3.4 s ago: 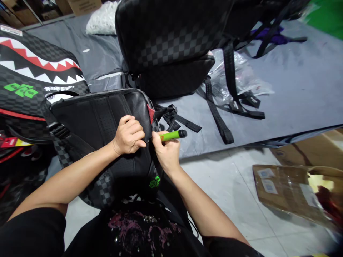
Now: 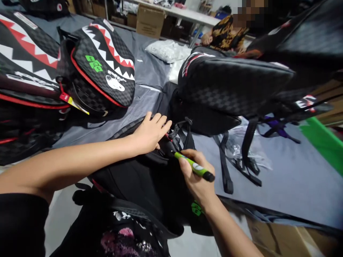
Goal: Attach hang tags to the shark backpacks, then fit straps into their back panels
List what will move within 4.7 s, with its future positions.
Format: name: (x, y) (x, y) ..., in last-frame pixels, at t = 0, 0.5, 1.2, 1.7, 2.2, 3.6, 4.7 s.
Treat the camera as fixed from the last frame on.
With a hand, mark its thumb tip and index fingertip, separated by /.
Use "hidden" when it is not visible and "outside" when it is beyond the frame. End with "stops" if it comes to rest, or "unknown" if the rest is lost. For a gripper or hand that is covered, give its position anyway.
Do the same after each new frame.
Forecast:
black checkered shark backpack: (147, 178) (147, 176) (149, 174) (146, 170) (143, 169) (139, 171) (141, 174)
green marker pen: (193, 166) (176, 163) (170, 158) (172, 159) (170, 159) (167, 159) (157, 154)
left hand: (161, 143)/(171, 121) (160, 143)/(170, 121) (158, 139)/(171, 121) (160, 137)/(170, 122) (160, 135)/(169, 121) (160, 135)/(169, 122) (143, 141)/(165, 111)
right hand: (178, 158)/(178, 154) (169, 162)/(165, 156) (165, 159)/(157, 152) (169, 160)/(157, 154) (163, 158)/(160, 152) (161, 157)/(158, 150) (150, 151)/(149, 143)

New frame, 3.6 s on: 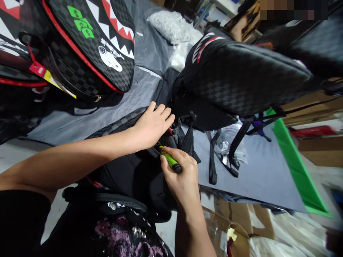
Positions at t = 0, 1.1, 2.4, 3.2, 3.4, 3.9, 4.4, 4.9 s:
green marker pen: (169, 158) (159, 153) (157, 146) (161, 147) (162, 149) (161, 148) (159, 148) (157, 147)
left hand: (162, 130)/(173, 116) (142, 136)/(172, 103) (143, 124)/(168, 105) stops
right hand: (163, 155)/(160, 147) (152, 149)/(151, 140) (152, 146)/(149, 138) stops

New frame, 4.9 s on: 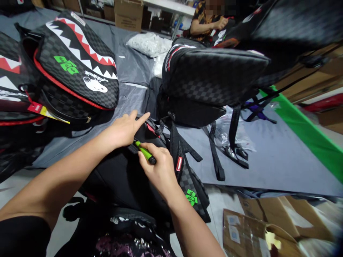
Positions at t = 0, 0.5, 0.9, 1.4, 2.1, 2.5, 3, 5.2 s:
black checkered shark backpack: (129, 175) (119, 174) (126, 168) (133, 168) (145, 180) (140, 186) (144, 185) (268, 8)
green marker pen: (145, 153) (138, 152) (243, 159) (242, 167) (195, 148) (152, 148) (141, 143) hidden
small dark tag: hidden hidden hidden (231, 149) (169, 140) (142, 146) hidden hidden
left hand: (131, 134)/(148, 114) (131, 132)/(147, 113) (129, 131)/(144, 111) (129, 131)/(142, 112) (129, 137)/(149, 114) (128, 139)/(126, 116) (121, 148)/(117, 125) (180, 84)/(185, 62)
right hand: (142, 152)/(139, 146) (141, 153)/(137, 147) (239, 153)/(234, 147) (229, 152)/(227, 152) (184, 144)/(177, 143) (149, 150)/(146, 150) (142, 145)/(136, 141) unknown

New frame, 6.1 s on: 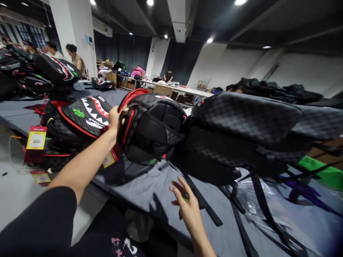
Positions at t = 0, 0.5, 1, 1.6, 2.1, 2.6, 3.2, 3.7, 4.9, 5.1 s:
black checkered shark backpack: (150, 128) (143, 189) (137, 181) (134, 187) (137, 188) (134, 179) (135, 174) stops
green marker pen: (185, 196) (177, 194) hidden hidden hidden (171, 184) (177, 188) (175, 184) stops
left hand: (128, 107)/(130, 111) (129, 202)/(130, 202) (124, 223)/(135, 210) (167, 185)/(159, 177) (160, 165)/(153, 157) (161, 174)/(156, 172) (157, 175)/(155, 177) stops
right hand: (175, 186)/(177, 178) (158, 187)/(150, 177) (168, 191)/(180, 184) (163, 202)/(168, 203) (166, 197)/(169, 196) (166, 179)/(167, 181) (166, 177)/(166, 183) stops

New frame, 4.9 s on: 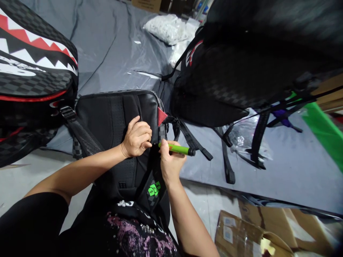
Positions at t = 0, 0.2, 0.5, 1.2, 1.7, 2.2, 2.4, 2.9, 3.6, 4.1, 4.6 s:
black checkered shark backpack: (121, 143) (121, 142) (120, 144) (121, 145) (126, 162) (146, 215) (157, 215) (152, 188) (157, 179) (157, 176) (152, 174)
green marker pen: (177, 148) (176, 147) (172, 144) (174, 147) (165, 166) (200, 223) (200, 214) (181, 186) (202, 172) (195, 164) (185, 155)
left hand: (151, 146)/(149, 142) (151, 146)/(149, 143) (151, 146)/(149, 142) (153, 146)/(150, 142) (157, 136)/(141, 125) (179, 184)/(153, 174) (176, 166)/(175, 156) (170, 146)/(181, 125) (166, 147)/(190, 131) (167, 147)/(188, 130) (169, 144)/(189, 125)
right hand: (162, 139)/(161, 144) (161, 139)/(160, 144) (161, 137)/(160, 144) (161, 138)/(160, 143) (149, 163)/(150, 154) (189, 200)/(190, 198) (189, 190)/(192, 186) (172, 172)/(172, 166) (189, 163)/(191, 154) (183, 157)/(186, 148) (178, 152)/(175, 152)

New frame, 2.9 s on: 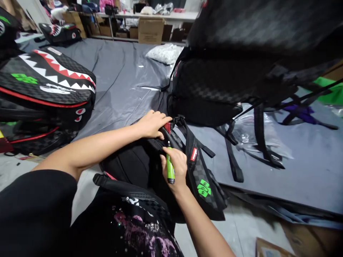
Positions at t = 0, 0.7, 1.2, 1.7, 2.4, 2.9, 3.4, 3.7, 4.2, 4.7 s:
black checkered shark backpack: (150, 175) (154, 167) (155, 167) (151, 164) (150, 160) stops
green marker pen: (170, 166) (188, 154) (183, 150) (174, 142) (174, 149) (170, 148) stops
left hand: (164, 138)/(171, 121) (162, 142)/(179, 125) stops
right hand: (163, 156)/(161, 149) (177, 148)/(179, 142) (174, 145)/(176, 138) (168, 140)/(167, 142) (167, 148)/(164, 144) (165, 147)/(162, 143) (164, 146)/(161, 143) (163, 146)/(161, 142) stops

